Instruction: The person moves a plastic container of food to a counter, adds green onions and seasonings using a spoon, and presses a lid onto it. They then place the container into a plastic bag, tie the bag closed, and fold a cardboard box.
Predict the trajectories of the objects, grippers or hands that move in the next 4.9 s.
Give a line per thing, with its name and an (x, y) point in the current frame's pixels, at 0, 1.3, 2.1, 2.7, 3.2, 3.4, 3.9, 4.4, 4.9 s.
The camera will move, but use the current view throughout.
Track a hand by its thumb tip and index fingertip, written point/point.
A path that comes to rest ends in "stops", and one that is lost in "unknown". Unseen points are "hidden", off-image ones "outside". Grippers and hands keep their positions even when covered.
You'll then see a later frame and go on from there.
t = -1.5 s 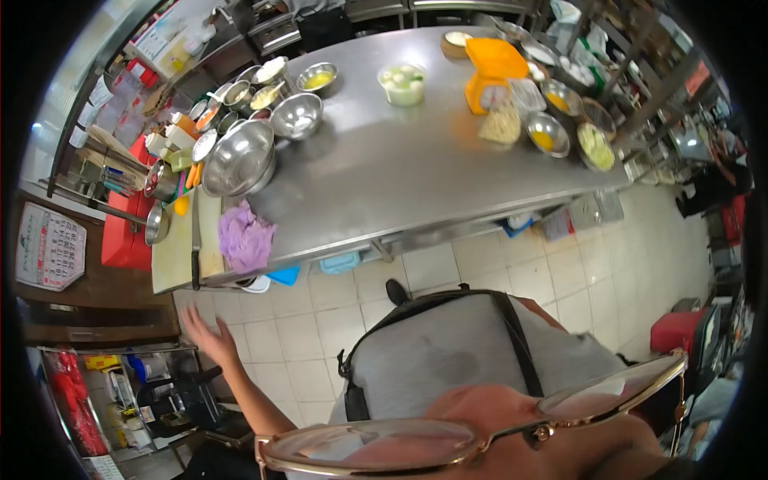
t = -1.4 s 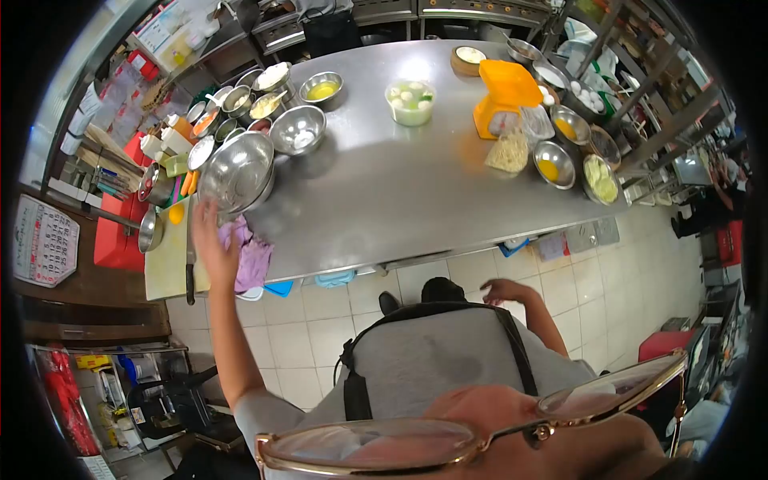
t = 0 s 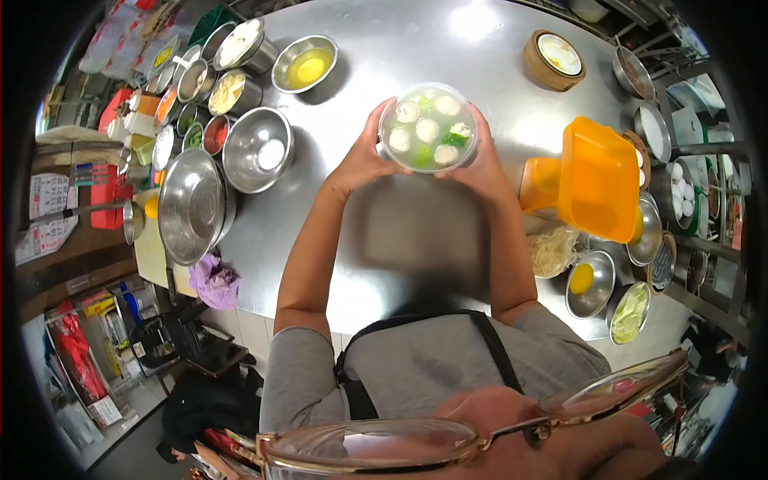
clear plastic container of fish ball soup: (428, 127) (291, 457) outside outside stops
left hand: (414, 175)/(394, 101) (317, 464)/(281, 462) outside outside outside outside outside outside outside
right hand: (436, 175)/(467, 105) (316, 458)/(275, 435) outside outside outside outside outside outside outside

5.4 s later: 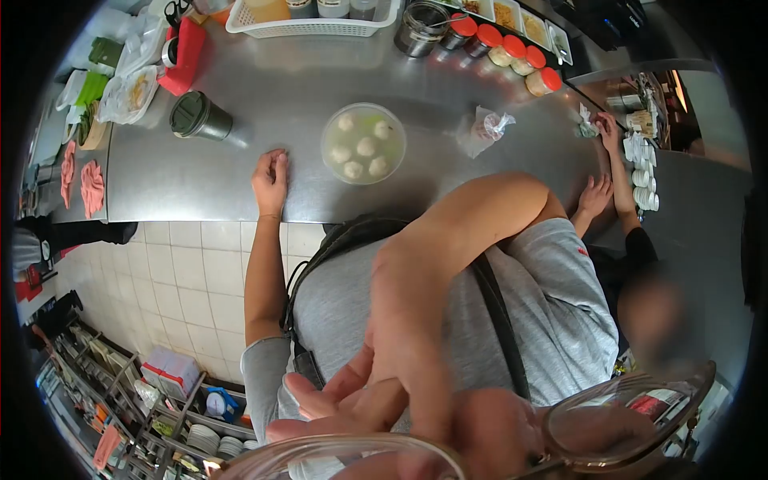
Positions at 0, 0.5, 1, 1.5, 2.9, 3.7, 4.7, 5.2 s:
clear plastic container of fish ball soup: (364, 144) (364, 144) (362, 144) (324, 121) (309, 117) stops
brown cardboard takeout box with white inside: hidden hidden hidden hidden (543, 117) (603, 169) stops
left hand: (282, 157)/(283, 155) (287, 162)/(286, 156) (312, 151)/(321, 145) (277, 118)/(286, 115) (257, 144)/(260, 138) (264, 140)/(264, 138) (241, 172)/(240, 172) (238, 172)/(239, 171)
right hand: (334, 393)/(310, 389) (357, 295)/(335, 286) (412, 158)/(398, 130) (370, 136)/(359, 110) (579, 122)/(614, 141) (579, 192)/(583, 181) unknown

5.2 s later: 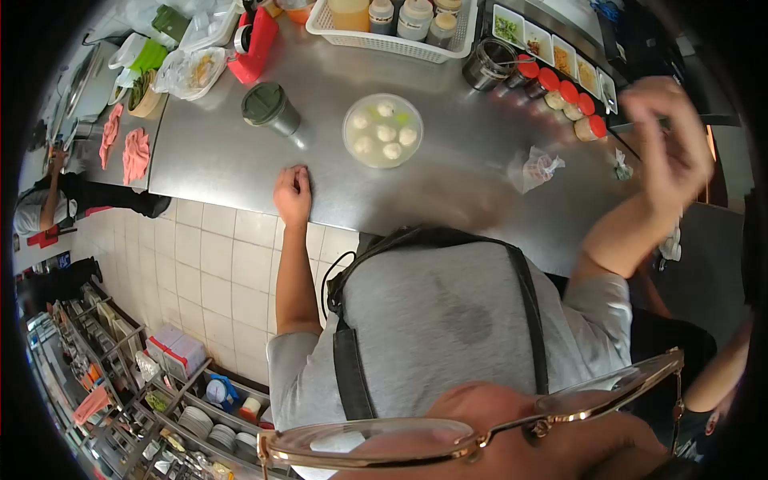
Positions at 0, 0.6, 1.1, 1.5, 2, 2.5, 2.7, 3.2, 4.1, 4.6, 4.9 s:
metal spoon: hidden (518, 42) (519, 33) (511, 34) (517, 35) (500, 27) (433, 80) (434, 88) (527, 45) (538, 48) (536, 50)
right hand: (625, 99)/(627, 90) (533, 41)/(533, 38) (526, 34)/(528, 34) (519, 36)/(518, 35) (528, 35)/(520, 37) (524, 35)/(510, 35) (462, 85)/(450, 82) (470, 97)/(456, 90) (528, 49)/(532, 50) (548, 48)/(548, 47) (545, 52)/(546, 54)

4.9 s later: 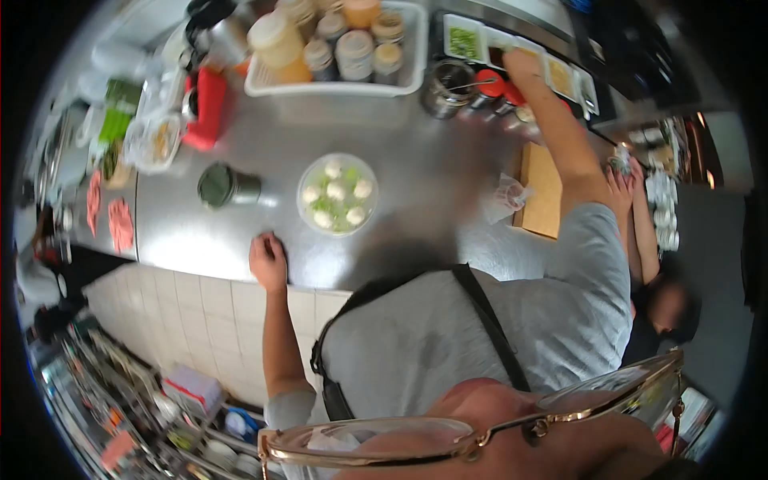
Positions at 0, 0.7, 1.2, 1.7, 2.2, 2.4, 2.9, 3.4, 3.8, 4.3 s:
metal spoon: (500, 58) (511, 59) (519, 60) (393, 128) (490, 58) (519, 54) hidden hidden hidden hidden
right hand: (510, 60)/(511, 61) (518, 54)/(514, 62) (531, 62)/(522, 62) (422, 145)/(408, 134) (504, 90)/(499, 78) (524, 66)/(522, 60) (454, 122)/(442, 108) (411, 164)/(394, 160) (428, 201)/(418, 201) (343, 222)/(332, 217)

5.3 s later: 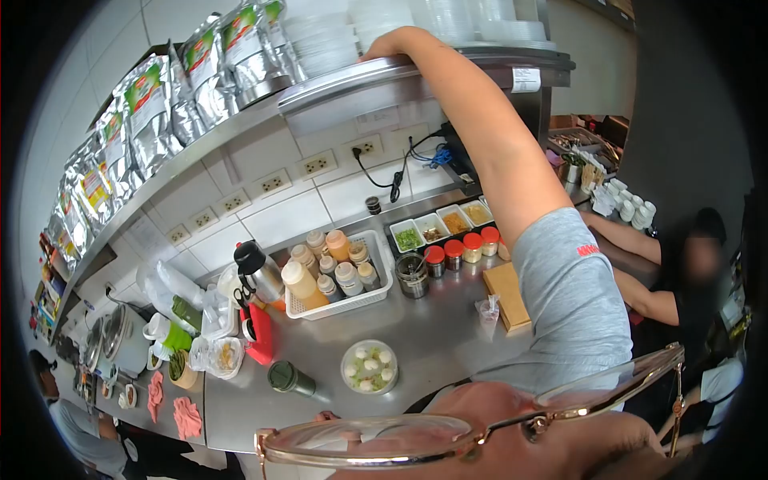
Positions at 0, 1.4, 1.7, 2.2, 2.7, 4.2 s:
right hand: (352, 66)/(370, 65) (506, 16)/(508, 16) (502, 21)/(501, 20) (508, 14)/(496, 11) (512, 17)/(497, 14) outside

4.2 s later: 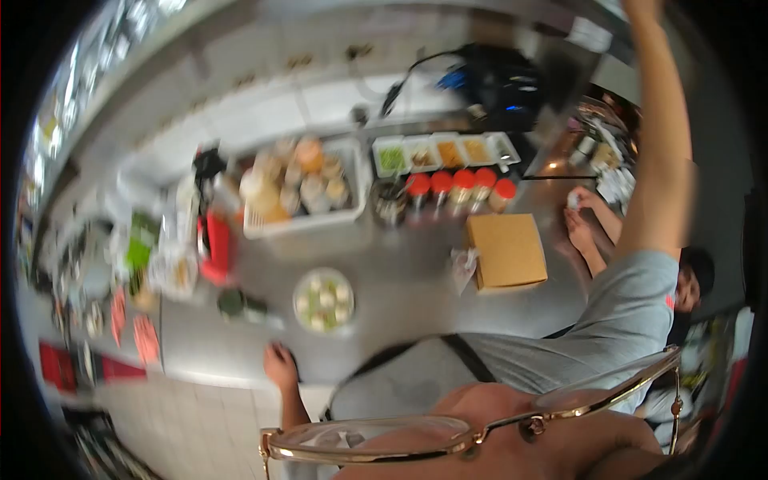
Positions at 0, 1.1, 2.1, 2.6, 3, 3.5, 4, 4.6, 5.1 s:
clear plastic container of fish ball soup: (324, 300) (324, 300) (324, 300) (324, 300) (324, 300) (320, 302) (316, 301) (312, 302) (279, 317)
clear round plastic lid: hidden (301, 303) (323, 298) (324, 299) (326, 299) (315, 302) (308, 301) (304, 302) (272, 317)
dark green lidded tumbler: (240, 305) (240, 305) (240, 305) (240, 305) (240, 305) (240, 305) (243, 298) (256, 267) (243, 247)
left hand: (281, 347)/(278, 349) (275, 292)/(264, 272) (294, 289)/(295, 282) (294, 293)/(294, 286) (293, 291)/(295, 285) (247, 314)/(224, 289) (237, 309)/(242, 279) (252, 278)/(258, 247) (241, 255)/(242, 222)

